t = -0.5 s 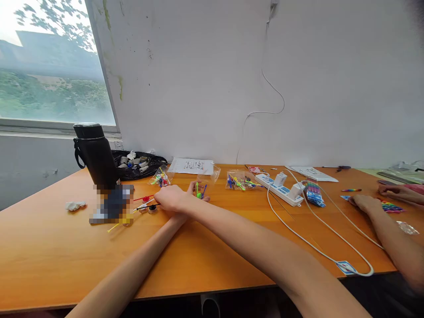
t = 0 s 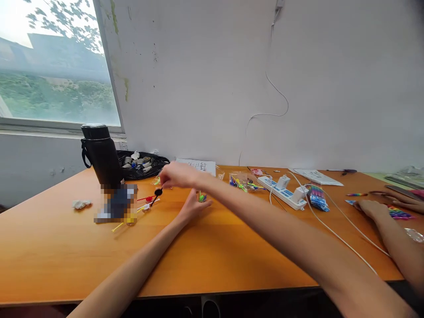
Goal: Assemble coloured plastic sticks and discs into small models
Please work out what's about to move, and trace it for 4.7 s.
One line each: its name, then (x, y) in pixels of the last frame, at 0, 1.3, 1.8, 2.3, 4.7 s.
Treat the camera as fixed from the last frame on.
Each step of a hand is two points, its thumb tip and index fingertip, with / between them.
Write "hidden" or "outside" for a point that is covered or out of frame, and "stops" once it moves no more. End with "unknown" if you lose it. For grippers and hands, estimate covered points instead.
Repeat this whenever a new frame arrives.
black stick with disc: (158, 193) (203, 190) hidden hidden hidden
white stick with disc: (146, 208) (146, 208) (146, 208) (155, 196) hidden
yellow stick with disc: (130, 220) (130, 220) (130, 220) (130, 220) (164, 186)
right hand: (167, 187)/(164, 189) (183, 169)/(179, 172) (161, 202)/(160, 200) (163, 185)/(160, 187) (180, 186)/(175, 190)

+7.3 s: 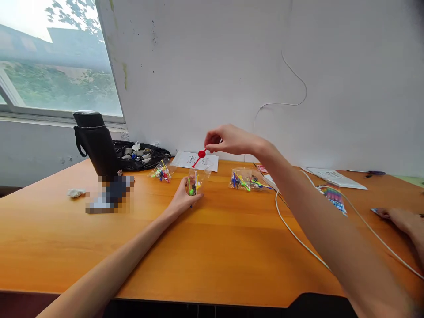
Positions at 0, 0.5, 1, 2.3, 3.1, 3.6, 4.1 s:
clear plastic parts bag: (195, 183) (194, 184) (196, 185) (210, 204) (215, 213) (209, 201) (225, 188)
red stick with disc: (201, 155) (197, 184) (199, 187) hidden hidden hidden hidden
left hand: (203, 193)/(196, 179) (204, 193)/(198, 180) (204, 189)/(198, 178) (213, 192)/(210, 187) (208, 188)/(209, 186) (201, 182)/(200, 182) (198, 180)/(199, 175)
right hand: (210, 148)/(207, 150) (202, 172)/(199, 174) (204, 176)/(204, 179) (224, 189)/(223, 194) (232, 189)/(228, 189) (219, 208)/(220, 182) (238, 185)/(236, 180)

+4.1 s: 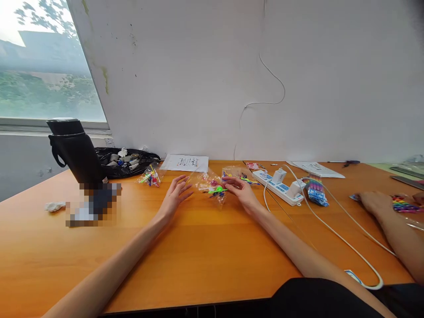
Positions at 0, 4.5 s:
clear plastic parts bag: (213, 188) (246, 177)
right hand: (226, 184)/(224, 179) (247, 178)/(244, 171)

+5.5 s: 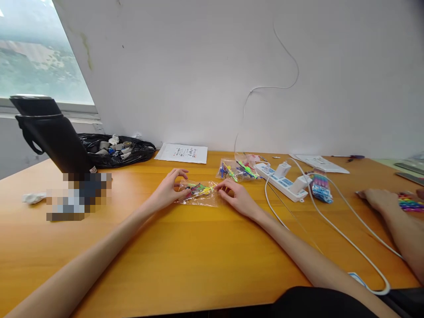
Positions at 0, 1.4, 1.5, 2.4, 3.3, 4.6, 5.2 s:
clear plastic parts bag: (198, 193) (203, 184) (204, 184) (204, 187) (204, 189) (170, 164) (156, 165)
bunch of coloured sticks with discs: (199, 191) (205, 188) (205, 188) (206, 191) (208, 195) (210, 196) (208, 202)
left hand: (191, 189)/(187, 181) (195, 185)/(195, 168) (196, 186)/(196, 167) (192, 184)/(195, 170) (194, 188)/(196, 174) (151, 162)/(155, 153) (141, 162)/(144, 156)
right hand: (222, 191)/(216, 191) (224, 188)/(218, 182) (224, 189)/(220, 183) (224, 191)/(218, 180) (219, 204)/(213, 181) (221, 198)/(216, 193) (221, 195)/(216, 193)

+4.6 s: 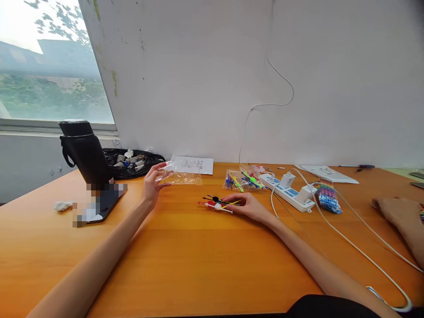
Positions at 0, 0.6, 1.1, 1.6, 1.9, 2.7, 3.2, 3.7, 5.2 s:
clear plastic parts bag: (180, 175) (167, 175) (197, 186) (207, 190) (171, 179) (162, 180) stops
bunch of coloured sticks with discs: (217, 204) (216, 210) (217, 210) (217, 210) (217, 210) (215, 215) (213, 218) (209, 226) (207, 231)
green plastic stick: hidden (222, 205) (224, 207) (224, 207) (221, 207) (216, 206) (224, 192) (224, 183) (210, 204)
green plastic disc: hidden (224, 206) hidden hidden hidden (219, 207) (226, 194) (226, 186) (212, 207)
blue stick with disc: hidden (214, 205) (215, 206) (215, 206) (215, 206) (209, 203) (213, 208) (216, 214) (216, 225)
left hand: (164, 173)/(167, 164) (155, 173)/(157, 168) (187, 183)/(195, 173) (189, 192)/(194, 174) (155, 174)/(159, 168) (196, 194)/(201, 189) (207, 209)/(212, 206) (208, 215)/(214, 216) (213, 212)/(214, 208)
right hand: (228, 207)/(223, 202) (228, 204)/(222, 202) (230, 200)/(221, 191) (233, 195)/(225, 182) (231, 197)/(224, 188) (222, 206)/(221, 208) (228, 194)/(226, 192) (229, 187)/(225, 184) (217, 213)/(206, 204)

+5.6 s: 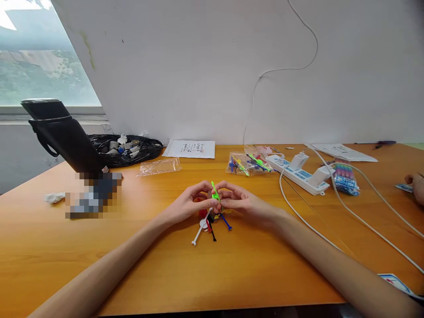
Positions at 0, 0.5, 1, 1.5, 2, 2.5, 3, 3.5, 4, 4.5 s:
green plastic stick: (215, 192) (216, 187) (228, 169) (207, 183) (208, 181) (210, 182) (211, 184) (211, 184) (211, 184) hidden
green plastic disc: (215, 196) (211, 193) (213, 201) (213, 198) (201, 185) (208, 189) (249, 188) stops
blue stick with disc: (224, 221) (224, 221) (224, 221) (224, 221) (224, 221) (224, 221) (224, 221) (220, 217) (217, 204) (212, 200)
left hand: (218, 201)/(217, 199) (215, 194)/(212, 199) (217, 201)/(219, 205) (218, 200)/(219, 203) (204, 184)/(207, 182) (205, 185)/(205, 184) (213, 208)/(217, 204) (213, 203)/(215, 203) (210, 192)/(210, 192) (210, 192)/(210, 186)
right hand: (222, 202)/(215, 194) (220, 193)/(217, 195) (232, 174)/(231, 174) (211, 182)/(209, 181) (212, 179)/(209, 177) (205, 195)/(203, 187) (247, 194)/(247, 189) (237, 176)/(239, 177) (215, 191)/(212, 192) (213, 194)/(209, 189)

